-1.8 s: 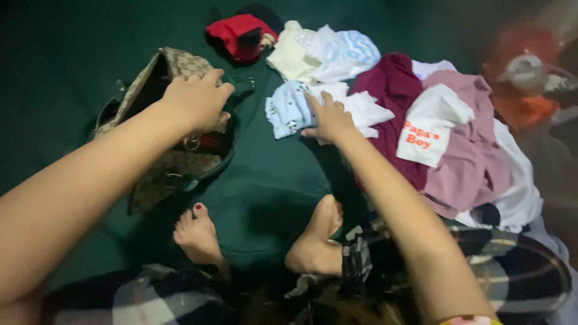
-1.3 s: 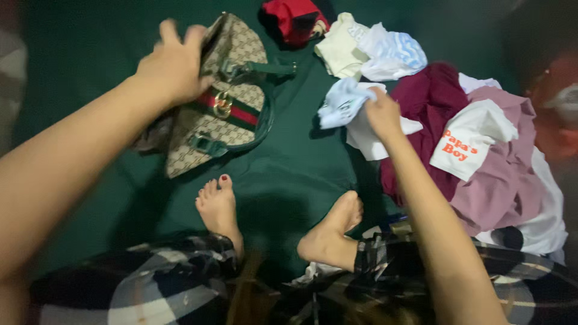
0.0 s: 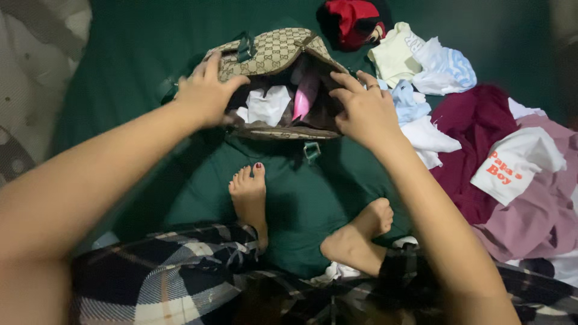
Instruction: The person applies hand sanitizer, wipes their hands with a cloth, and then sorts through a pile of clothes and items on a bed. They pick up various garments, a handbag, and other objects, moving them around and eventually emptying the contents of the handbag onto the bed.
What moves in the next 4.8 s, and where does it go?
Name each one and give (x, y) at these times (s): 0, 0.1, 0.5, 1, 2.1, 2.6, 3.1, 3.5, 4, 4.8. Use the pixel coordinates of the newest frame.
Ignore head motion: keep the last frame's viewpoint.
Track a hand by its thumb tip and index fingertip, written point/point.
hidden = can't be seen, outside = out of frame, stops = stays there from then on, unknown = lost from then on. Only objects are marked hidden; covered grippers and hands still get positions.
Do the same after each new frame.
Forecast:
beige monogram handbag: (275, 86) (276, 87) (281, 90) (297, 92) (274, 87) (275, 94) (292, 93) (277, 98) stops
pink bottle: (304, 97) (304, 97) (300, 99) hidden (339, 41) (387, 115) (363, 128) stops
crumpled white wipe: (266, 106) (266, 106) (266, 106) (266, 106) (266, 106) (266, 106) (298, 111) (277, 119) (284, 116) (291, 104)
left hand: (230, 114)/(247, 80) (215, 104)/(245, 69) (221, 14)/outside (233, 35)/(257, 29) (213, 50)/(244, 29) (207, 12)/(207, 17) (223, 44)/(270, 22) (196, 56)/(245, 25) (202, 63)/(253, 32) (217, 36)/(238, 6)
right hand: (344, 119)/(334, 96) (344, 118)/(334, 94) (318, 104)/(319, 95) (307, 108)/(302, 106) (350, 21)/outside (380, 101)/(397, 84) (248, 126)/(241, 121) (282, 134)/(284, 116) (281, 121)/(284, 107) (296, 89)/(296, 76)

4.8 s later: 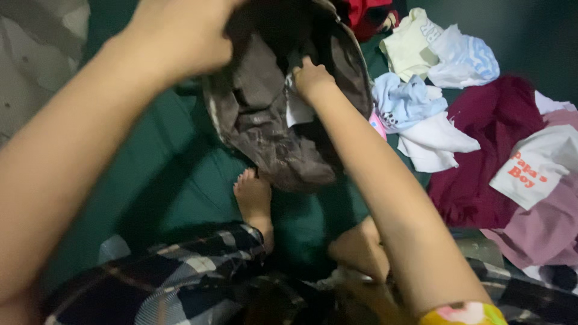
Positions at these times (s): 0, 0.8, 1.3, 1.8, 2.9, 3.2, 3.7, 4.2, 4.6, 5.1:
beige monogram handbag: (284, 97) (285, 90) (283, 91) hidden (273, 94) (283, 94) (271, 88) (264, 94) stops
crumpled white wipe: (297, 104) (311, 99) (350, 87) (346, 108) (263, 123) (246, 116) (221, 123) (218, 114) (214, 111) (277, 72)
crumpled white wipe: hidden (284, 127) (293, 101) stops
left hand: (215, 36)/(237, 2) (214, 44)/(247, 1) (209, 56)/(246, 9) unknown
right hand: (303, 83)/(303, 69) (322, 108)/(313, 95) (348, 86)/(362, 88) (348, 104)/(346, 84) (271, 108)/(252, 83) (249, 103)/(244, 79) (212, 105)/(219, 97) (217, 99)/(215, 90) (215, 97)/(217, 87) (283, 53)/(300, 48)

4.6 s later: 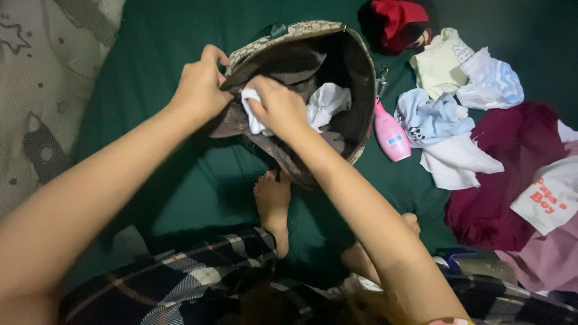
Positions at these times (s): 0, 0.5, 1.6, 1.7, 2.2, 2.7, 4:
beige monogram handbag: (294, 99) (298, 100) (310, 105) (310, 104) (313, 102) (314, 105) (318, 106)
crumpled white wipe: (254, 112) (312, 79) (318, 147) hidden hidden hidden (324, 126)
lip gloss tubes: hidden hidden (285, 105) (285, 105) (263, 109) (278, 121) (340, 83)
left hand: (233, 93)/(222, 62) (230, 100)/(230, 65) (253, 73)/(239, 67) (254, 70)/(238, 67) (261, 71)/(242, 70) (256, 79)/(241, 75) (273, 71)/(262, 69)
right hand: (249, 97)/(252, 88) (318, 60)/(334, 57) (318, 136)/(301, 127) (311, 138)/(300, 125) (277, 103)/(269, 96) (293, 117)/(281, 101) (325, 91)/(338, 81)

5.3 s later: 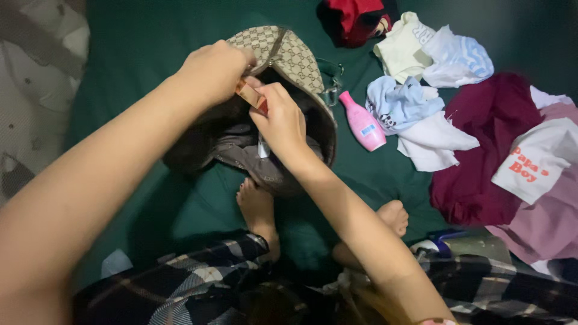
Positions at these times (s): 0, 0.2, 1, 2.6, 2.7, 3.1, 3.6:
beige monogram handbag: (262, 110) (256, 109) (255, 109) (271, 102) (277, 102) (281, 115) (283, 111)
lip gloss tubes: (256, 99) (250, 99) (209, 178) (356, 112) (354, 115) (356, 127) (354, 129)
left hand: (248, 82)/(246, 65) (232, 82)/(229, 69) (235, 82)/(230, 66) unknown
right hand: (252, 113)/(258, 93) (253, 112)/(255, 96) (225, 171)/(225, 167) (358, 110)/(352, 73) (357, 114)/(355, 76) (360, 127)/(361, 83) (360, 127)/(363, 87)

